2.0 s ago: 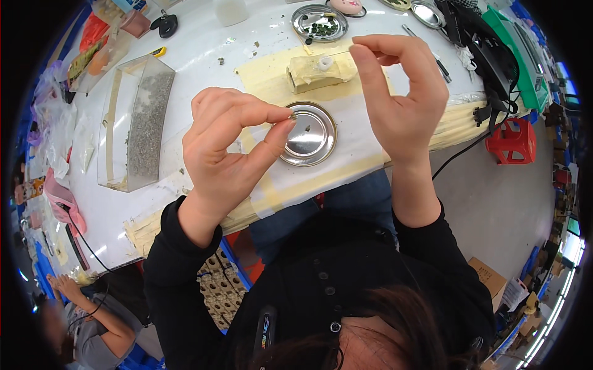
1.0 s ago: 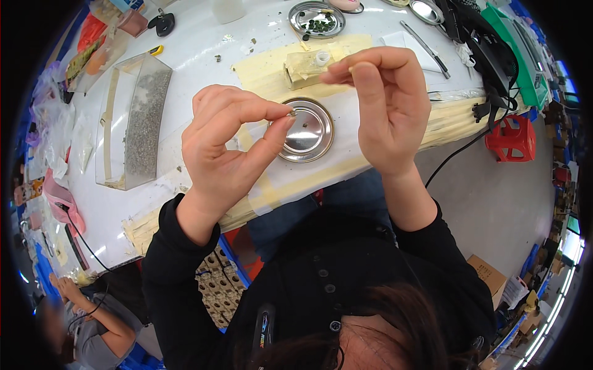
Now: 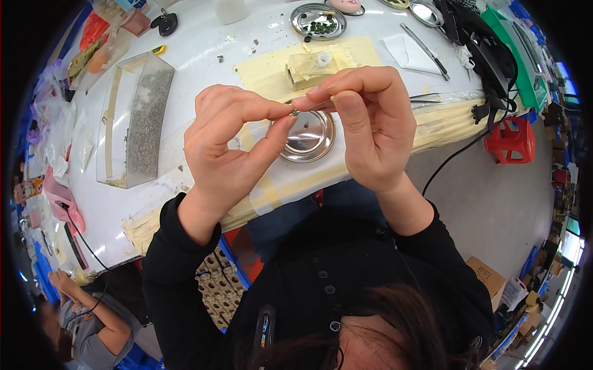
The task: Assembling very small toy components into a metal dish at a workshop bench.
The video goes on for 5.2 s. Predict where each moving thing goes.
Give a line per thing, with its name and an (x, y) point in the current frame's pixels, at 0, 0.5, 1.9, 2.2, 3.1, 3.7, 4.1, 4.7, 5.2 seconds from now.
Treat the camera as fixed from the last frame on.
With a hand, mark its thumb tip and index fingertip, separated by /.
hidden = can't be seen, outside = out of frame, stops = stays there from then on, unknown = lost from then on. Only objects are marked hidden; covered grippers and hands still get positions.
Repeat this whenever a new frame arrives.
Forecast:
yellow-handled glue needle: (329, 99) (328, 99) (327, 50) stops
right hand: (337, 94)/(334, 87) (334, 94)/(333, 87) (299, 116)/(296, 122) (299, 114)/(308, 107) (305, 108)/(297, 111) (302, 112)/(302, 110) (305, 108)/(297, 112) (302, 112)/(298, 114) (305, 110)/(304, 110)

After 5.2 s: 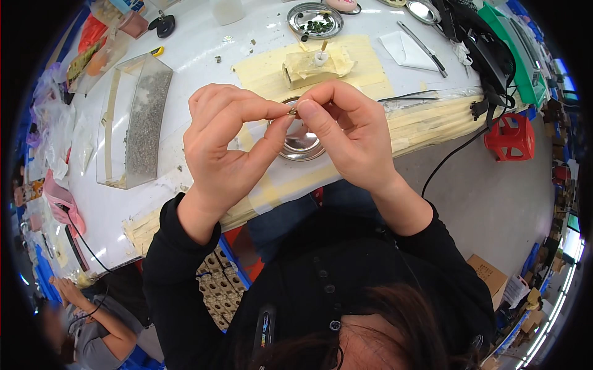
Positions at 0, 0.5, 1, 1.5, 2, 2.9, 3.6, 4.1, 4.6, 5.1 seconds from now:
yellow-handled glue needle: (323, 48) (323, 46) (339, 73) (328, 89) (329, 89) (330, 52) stops
right hand: (302, 108)/(302, 108) (327, 43)/(330, 38) (354, 66)/(346, 61) (339, 83)/(333, 77) (338, 83)/(334, 79) (329, 63)/(334, 56) (299, 107)/(288, 112) (304, 106)/(288, 113) (302, 110)/(293, 111) (306, 106)/(291, 109)

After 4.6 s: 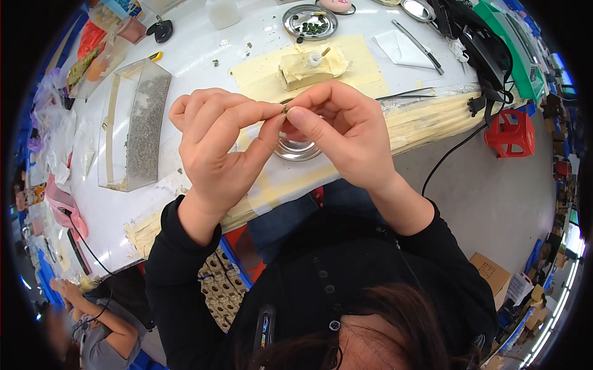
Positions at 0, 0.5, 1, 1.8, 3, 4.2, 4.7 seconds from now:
tiny olive-green toy component: (284, 109) (284, 106) (286, 109) (286, 110) (288, 112) (288, 112) (290, 122)
left hand: (273, 118)/(271, 110) (272, 116)/(271, 107) (275, 119)/(273, 110) (273, 118)/(272, 112) (280, 123)/(277, 112) (276, 123)/(276, 111) (283, 135)/(280, 118)

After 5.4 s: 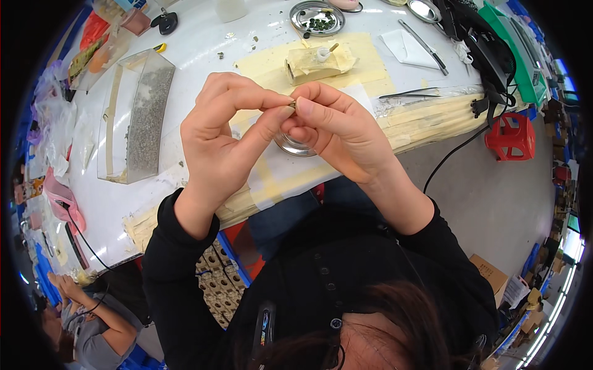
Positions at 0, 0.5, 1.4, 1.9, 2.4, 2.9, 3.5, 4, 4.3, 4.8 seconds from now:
right hand: (308, 101)/(293, 100) (307, 103)/(293, 99) (309, 97)/(293, 94) (310, 97)/(287, 98) (309, 95)/(291, 97) (341, 70)/(333, 66) (320, 85)/(323, 79) (297, 113)/(294, 112) (295, 116)/(287, 117) (321, 86)/(326, 76)

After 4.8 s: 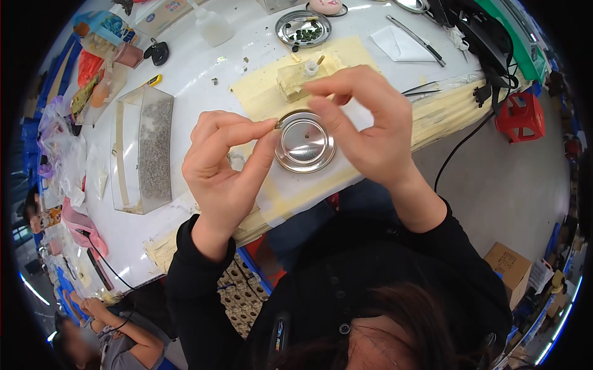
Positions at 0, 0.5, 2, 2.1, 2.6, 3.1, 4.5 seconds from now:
yellow-handled glue needle: (320, 61) (315, 59) (320, 108) (341, 85) (319, 61) stops
right hand: (313, 103)/(316, 92) (325, 62)/(328, 53) (329, 100)/(324, 93) (340, 83)/(336, 78) (319, 62)/(325, 51) (290, 140)/(287, 130) (294, 127)/(291, 128)

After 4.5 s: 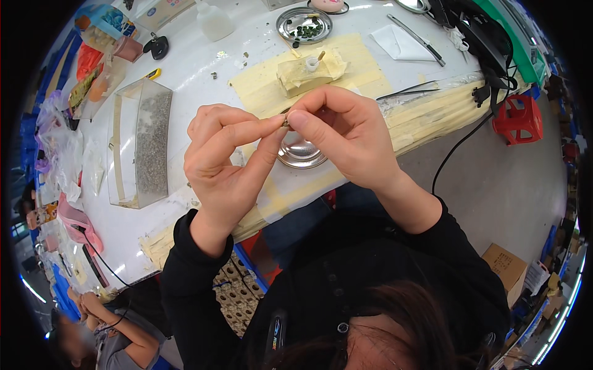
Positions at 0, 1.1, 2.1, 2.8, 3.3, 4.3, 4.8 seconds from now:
left hand: (278, 135)/(276, 120) (277, 133)/(274, 121) (276, 134)/(275, 120) (275, 134)/(276, 126) (280, 139)/(281, 127) (275, 135)/(272, 128) (278, 137)/(277, 134)
right hand: (293, 120)/(290, 122) (292, 124)/(297, 115) (295, 123)/(284, 121) (293, 127)/(294, 121) (300, 119)/(285, 125) (292, 136)/(294, 124) (295, 132)/(295, 119)

